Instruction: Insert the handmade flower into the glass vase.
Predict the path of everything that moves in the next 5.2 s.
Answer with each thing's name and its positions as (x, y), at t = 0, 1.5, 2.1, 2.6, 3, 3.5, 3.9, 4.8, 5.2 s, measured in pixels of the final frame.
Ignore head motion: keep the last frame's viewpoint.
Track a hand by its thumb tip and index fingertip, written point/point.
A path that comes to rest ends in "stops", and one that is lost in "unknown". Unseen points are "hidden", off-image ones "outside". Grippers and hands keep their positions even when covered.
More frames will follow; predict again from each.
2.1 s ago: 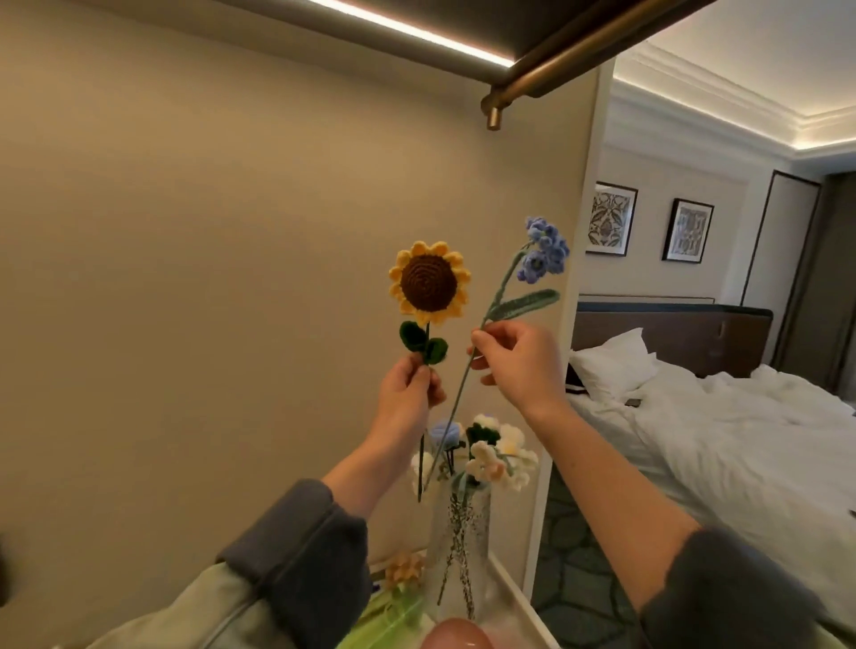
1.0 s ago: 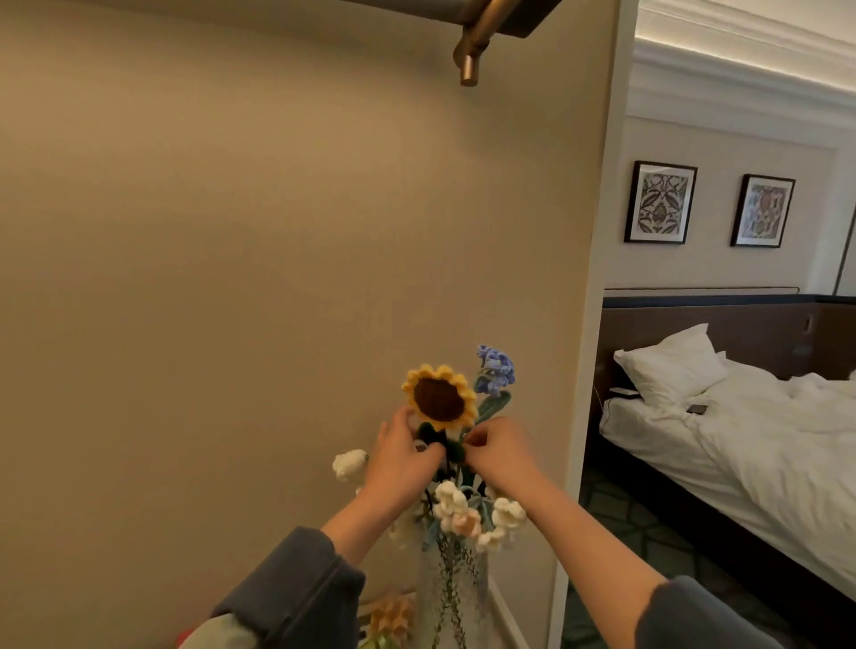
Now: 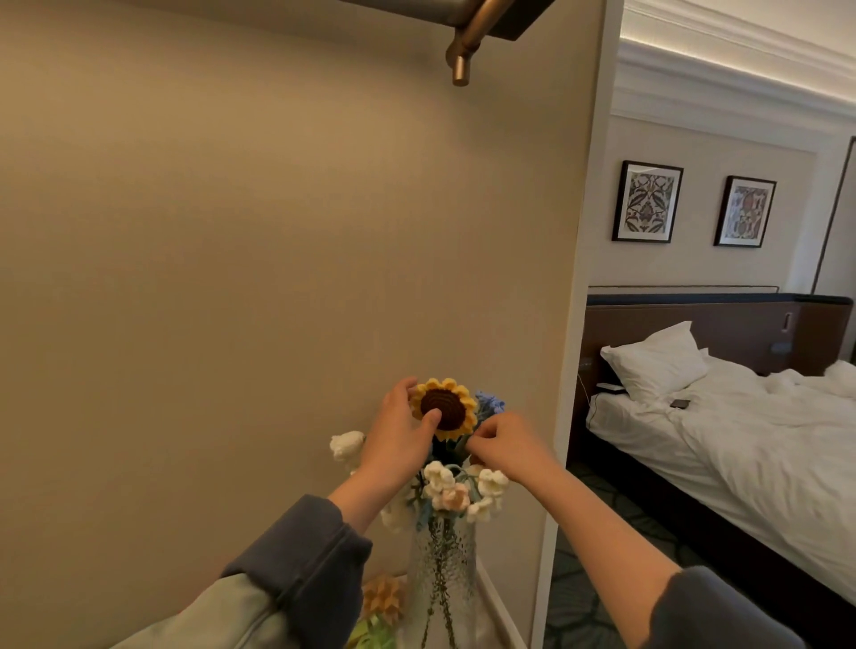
crochet sunflower: (444, 409) (452, 439) stops
left hand: (436, 406)/(417, 379) outside outside outside outside outside outside outside outside
right hand: (473, 444)/(474, 461) outside outside outside outside outside outside outside outside

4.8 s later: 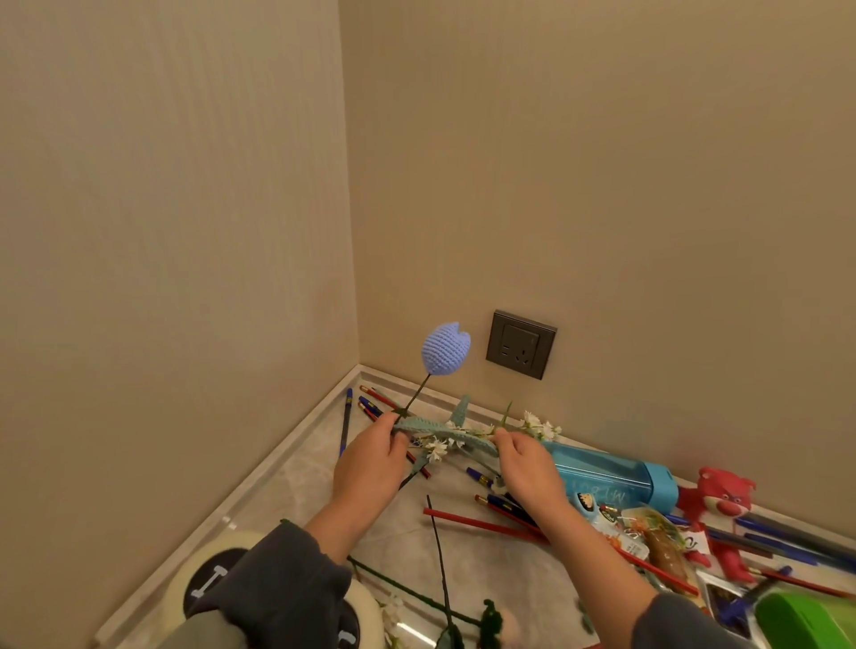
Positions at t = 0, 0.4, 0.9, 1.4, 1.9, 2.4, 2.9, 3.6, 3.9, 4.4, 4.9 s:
light blue crochet tulip: (445, 349) (436, 359) (456, 316) (565, 256) (779, 320) outside outside outside outside outside outside
white and yellow crochet daisy: hidden hidden (541, 366) (651, 326) outside outside hidden hidden hidden hidden hidden
left hand: (402, 425)/(408, 417) (402, 415)/(405, 430) (420, 396)/(432, 413) (529, 362)/(545, 381) (703, 427)/(717, 455) outside outside outside outside outside outside
right hand: (499, 425)/(489, 455) (483, 472)/(473, 455) (512, 374)/(507, 375) (608, 348)/(590, 306) (813, 382)/(828, 300) outside unknown

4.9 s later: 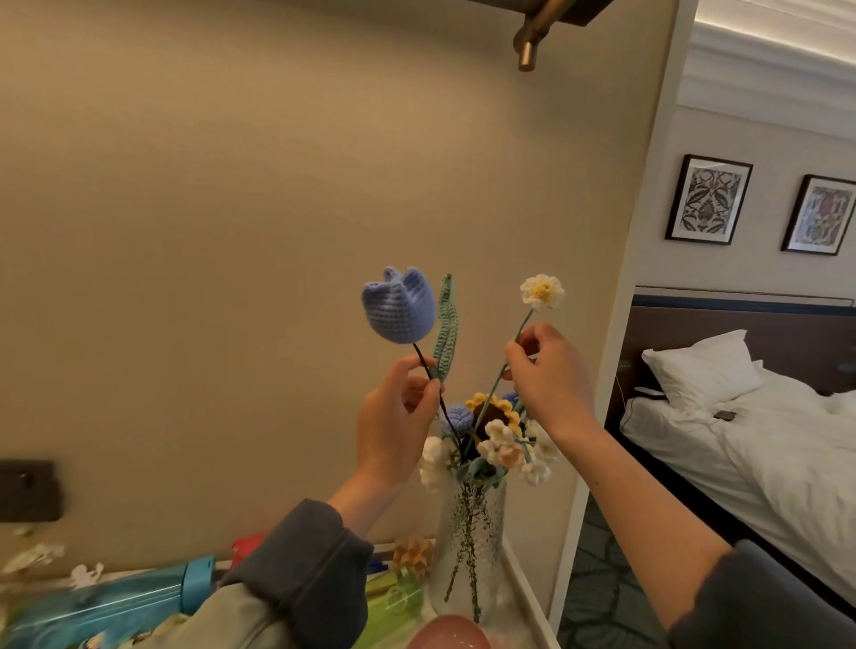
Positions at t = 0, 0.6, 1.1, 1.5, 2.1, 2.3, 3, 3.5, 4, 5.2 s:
light blue crochet tulip: (399, 305) (432, 321) (428, 393) (436, 418) (426, 418) (419, 410) (425, 414) stops
white and yellow crochet daisy: (542, 292) (535, 300) (501, 328) (487, 356) (470, 345) (465, 409) stops
left hand: (437, 384)/(436, 365) (454, 403)/(449, 386) (455, 438)/(441, 449) (465, 450)/(449, 454) (457, 446)/(450, 434) (445, 445)/(444, 441) (446, 461)/(449, 445) (312, 486)/(319, 475) outside outside
right hand: (511, 342)/(513, 351) (508, 349)/(510, 358) (487, 375)/(488, 380) (479, 401)/(484, 406) (480, 395)/(482, 395) (478, 436)/(487, 436) (499, 396)/(472, 391) (324, 427)/(299, 424) (15, 584)/outside outside

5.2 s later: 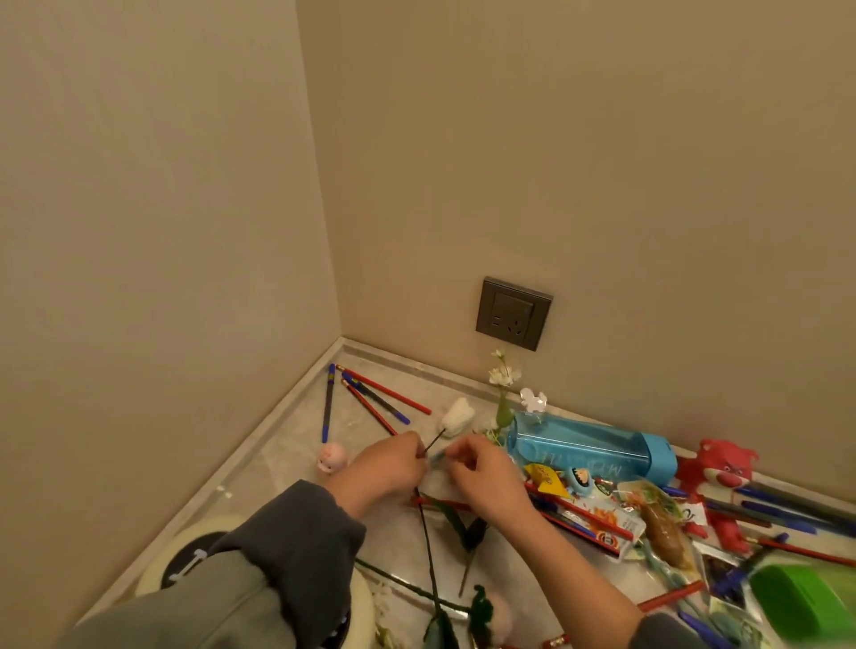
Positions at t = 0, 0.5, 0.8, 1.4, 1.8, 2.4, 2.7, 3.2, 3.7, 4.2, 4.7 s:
white handmade tulip: (457, 416) (517, 403) (477, 389) (455, 371) (531, 354) (823, 428) outside hidden hidden hidden hidden
dark blue fuzzy tulip: outside outside outside outside (528, 572) (840, 451) outside outside outside outside outside
left hand: (428, 458)/(427, 448) (454, 417)/(457, 423) (429, 402)/(421, 422) (410, 385)/(416, 424) (478, 403)/(489, 425) (764, 500)/(779, 511) outside outside outside outside outside
right hand: (450, 457)/(442, 451) (473, 406)/(474, 413) (438, 497)/(441, 507) (467, 477)/(454, 505) (624, 386)/(586, 418) (840, 572)/(805, 556) outside outside outside outside outside

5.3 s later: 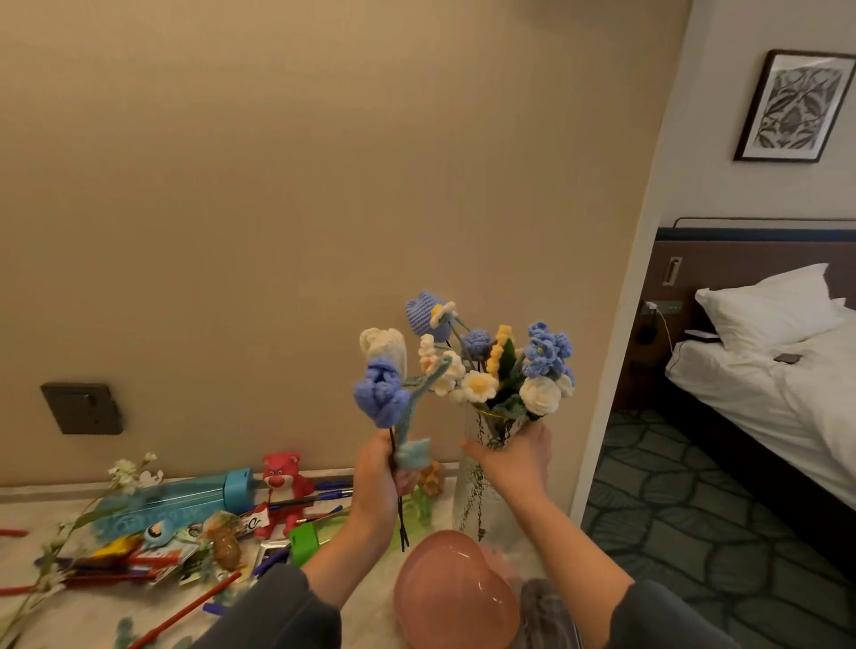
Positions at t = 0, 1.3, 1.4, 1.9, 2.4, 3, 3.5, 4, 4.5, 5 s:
white handmade tulip: (383, 347) (379, 309) (382, 304) (389, 309) (378, 286) (401, 334) (457, 321) (420, 307) (436, 326) (456, 195)
dark blue fuzzy tulip: (383, 393) (634, 286) (611, 280) (577, 290) (524, 298) (522, 367) (534, 368) stops
left hand: (402, 434)/(404, 458) (444, 366)/(445, 351) (446, 357)/(447, 342) (449, 365)/(453, 349) (437, 350)/(445, 339) (449, 400)/(466, 403) (480, 390)/(483, 366) (472, 371)/(478, 354) (465, 400)/(484, 401) (482, 310)/(497, 286)
right hand: (460, 436)/(520, 414) (561, 327)/(561, 338) (554, 322)/(553, 333) (535, 329)/(535, 348) (514, 339)/(515, 352) (509, 402)/(502, 403) (509, 398)/(504, 401) (511, 397)/(507, 398) (512, 432)/(527, 434) (526, 273)/(545, 263)

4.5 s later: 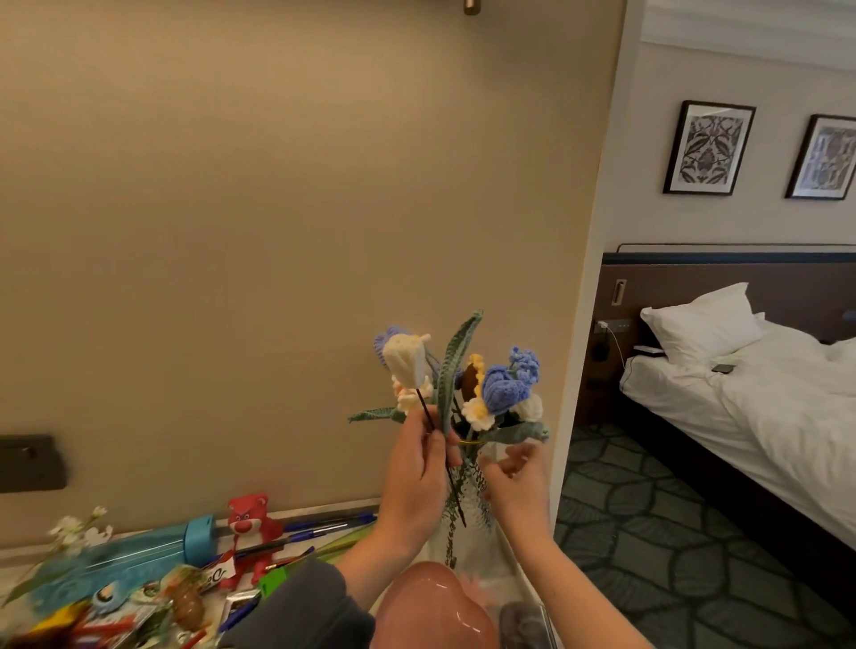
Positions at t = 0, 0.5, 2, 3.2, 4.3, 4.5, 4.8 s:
white handmade tulip: (407, 359) (423, 241) (452, 378) hidden hidden hidden hidden
left hand: (437, 429)/(455, 429) (450, 344)/(463, 322) (455, 352)/(459, 344) outside outside outside outside
right hand: (482, 456)/(497, 457) (489, 312)/(505, 301) (475, 354)/(462, 364) outside outside outside outside

